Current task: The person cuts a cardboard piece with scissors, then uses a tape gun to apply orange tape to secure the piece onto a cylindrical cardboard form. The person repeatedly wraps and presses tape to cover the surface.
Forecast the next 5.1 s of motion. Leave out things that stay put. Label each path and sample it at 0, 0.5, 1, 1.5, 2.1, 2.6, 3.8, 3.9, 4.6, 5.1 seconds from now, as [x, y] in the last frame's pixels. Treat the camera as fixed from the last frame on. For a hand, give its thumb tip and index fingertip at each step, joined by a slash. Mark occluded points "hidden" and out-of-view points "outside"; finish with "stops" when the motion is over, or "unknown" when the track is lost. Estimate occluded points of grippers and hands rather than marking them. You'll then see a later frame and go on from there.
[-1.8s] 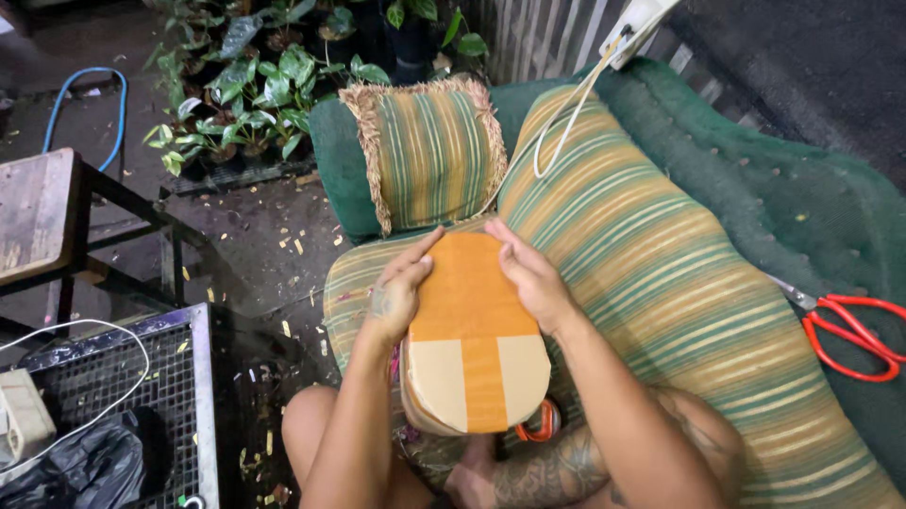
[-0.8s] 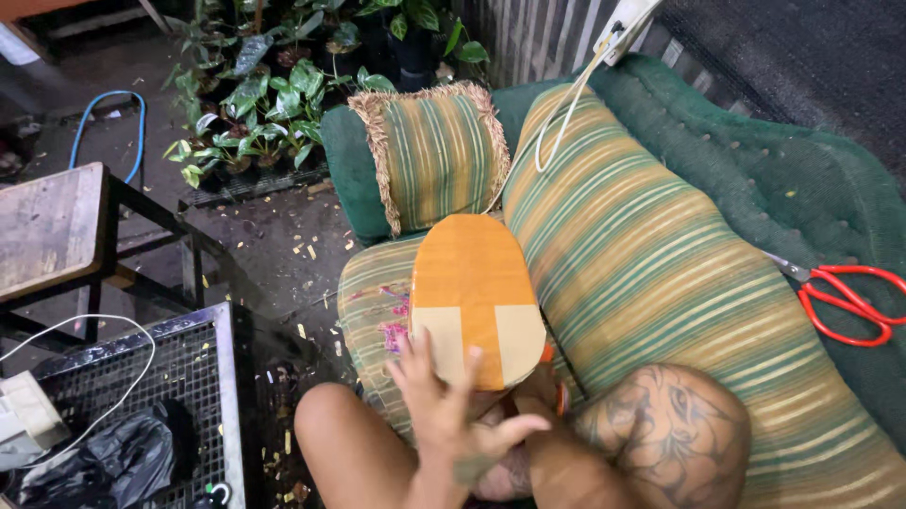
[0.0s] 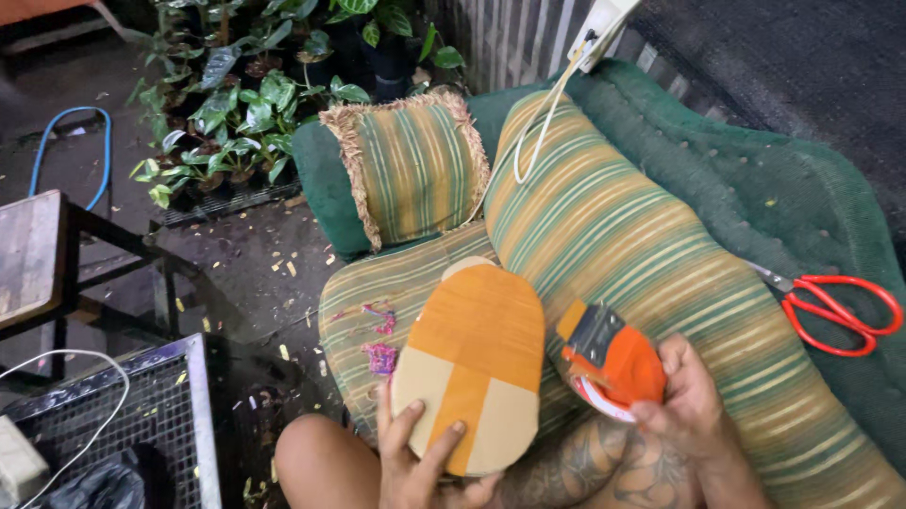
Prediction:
oval cardboard tube with orange tape: [470, 368] [462, 360] [462, 360] [462, 360] [462, 360] [462, 360] [373, 352] [362, 346] [365, 350] [391, 345]
orange tape gun: [613, 362] [598, 459] [560, 470] [577, 483] [571, 491] [568, 486] [457, 386] [442, 384] [460, 400] [531, 436]
left hand: [494, 468]/[453, 426] [477, 488]/[496, 434] [489, 484]/[498, 480] [362, 370]/[370, 377] [335, 369]/[343, 381] [351, 383]/[360, 394] [379, 411]/[321, 305] [413, 453]/[359, 320] [403, 412]/[403, 326] [420, 405]/[437, 352]
right hand: [636, 405]/[665, 369] [633, 481]/[655, 474] [620, 473]/[610, 464] [610, 441]/[593, 462] [617, 459]/[591, 473] [617, 460]/[582, 458] [475, 416]/[472, 344] [467, 412]/[462, 339] [482, 422]/[475, 351] [534, 437]/[505, 386]

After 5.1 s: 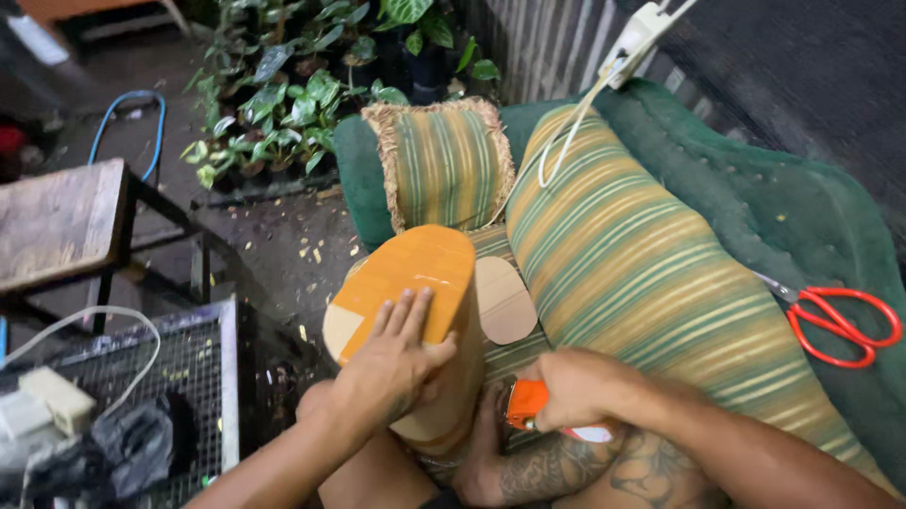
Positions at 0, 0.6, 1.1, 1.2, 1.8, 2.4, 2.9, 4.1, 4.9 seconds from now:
oval cardboard tube with orange tape: [415, 322] [455, 322] [454, 332] [454, 332] [454, 332] [454, 332] [454, 332] [442, 332] [441, 327]
orange tape gun: [541, 407] [594, 409] [585, 486] [577, 481] [537, 488] [550, 467] [548, 474] [528, 412] [524, 404]
left hand: [434, 386]/[455, 338] [498, 427]/[516, 377] [512, 475]/[539, 468] [513, 478]/[530, 477] [366, 373]/[376, 376] [341, 333]/[350, 344] [350, 352]/[358, 360] [391, 390]/[355, 306] [461, 404]/[459, 331]
right hand: [540, 425]/[516, 377] [609, 457]/[590, 373] [631, 506]/[617, 487] [622, 504]/[608, 484] [574, 480]/[569, 460] [589, 473]/[583, 440] [579, 473]/[573, 431] [543, 444]/[540, 379] [538, 442]/[536, 373]

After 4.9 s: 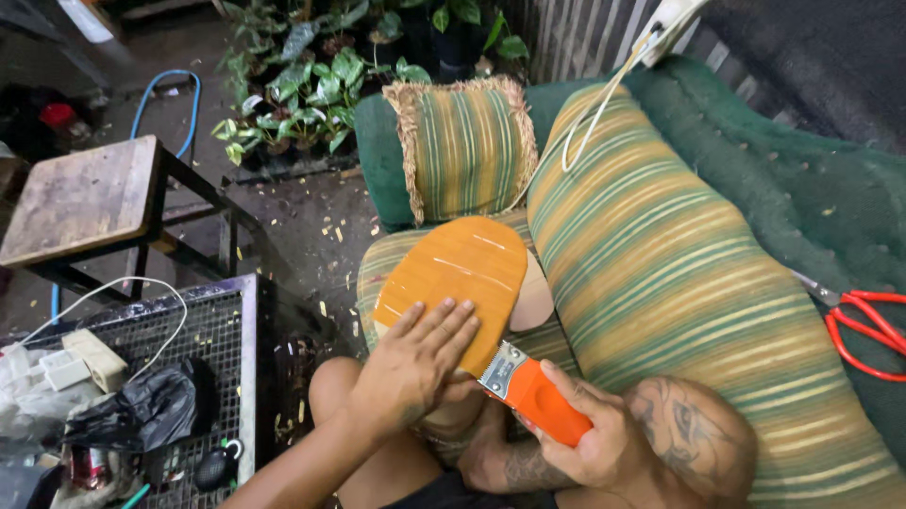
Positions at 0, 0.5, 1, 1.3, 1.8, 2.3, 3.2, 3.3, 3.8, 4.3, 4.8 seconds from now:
oval cardboard tube with orange tape: [452, 311] [451, 311] [468, 313] [460, 317] [460, 317] [460, 317] [460, 317] [460, 317] [460, 317] [468, 319] [454, 309]
orange tape gun: [535, 393] [543, 423] [558, 401] [580, 390] [616, 432] [550, 464] [546, 463] [548, 462] [550, 461] [549, 437] [543, 415]
left hand: [471, 389]/[472, 316] [497, 398]/[476, 331] [495, 391]/[520, 343] [486, 401]/[506, 362] [527, 429]/[551, 410] [487, 444]/[498, 442] [349, 322]/[358, 330] [350, 322]/[360, 330] [371, 334]/[380, 338] [403, 332]/[396, 320] [417, 284]/[392, 254]
right hand: [548, 432]/[549, 363] [562, 458]/[543, 379] [562, 422]/[551, 380] [585, 417]/[577, 357] [630, 475]/[640, 397] [594, 481]/[574, 467] [572, 477]/[563, 459] [573, 477]/[564, 458] [570, 473]/[564, 448] [565, 459]/[553, 427] [555, 438]/[548, 403]

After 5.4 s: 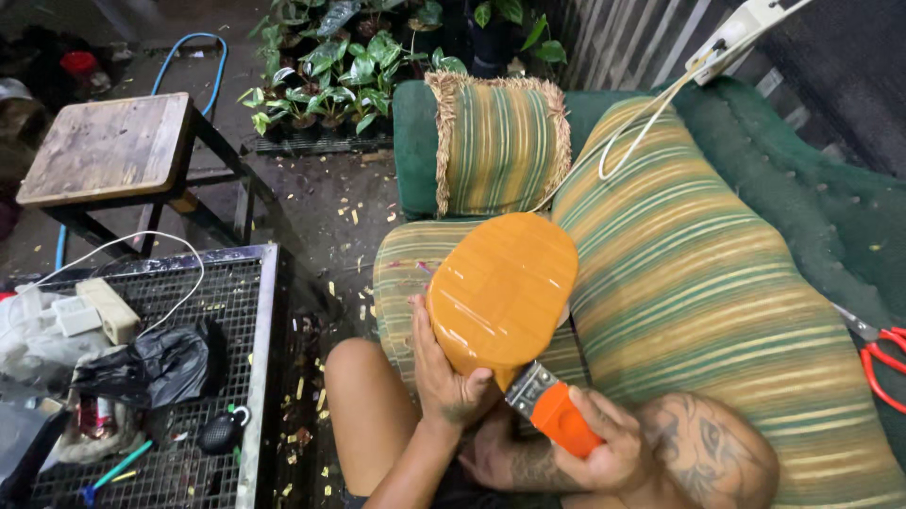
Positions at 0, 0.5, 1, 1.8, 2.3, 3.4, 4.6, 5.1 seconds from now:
oval cardboard tube with orange tape: [500, 303] [492, 291] [498, 290] [516, 291] [520, 294] [501, 291] [513, 275] [546, 304]
orange tape gun: [555, 410] [538, 393] [554, 403] [575, 351] [587, 395] hidden hidden hidden
left hand: [489, 369]/[419, 307] [512, 344]/[506, 319] [510, 348]/[494, 325] [499, 352]/[470, 315] [489, 367]/[467, 332] [506, 364]/[431, 324] unknown
right hand: [562, 443]/[577, 391] [550, 422]/[555, 371] [564, 438]/[566, 383] [549, 348]/[561, 327] [558, 336]/[597, 285] [572, 268]/[567, 261] [560, 229]/[520, 215] [578, 262]/[524, 254]

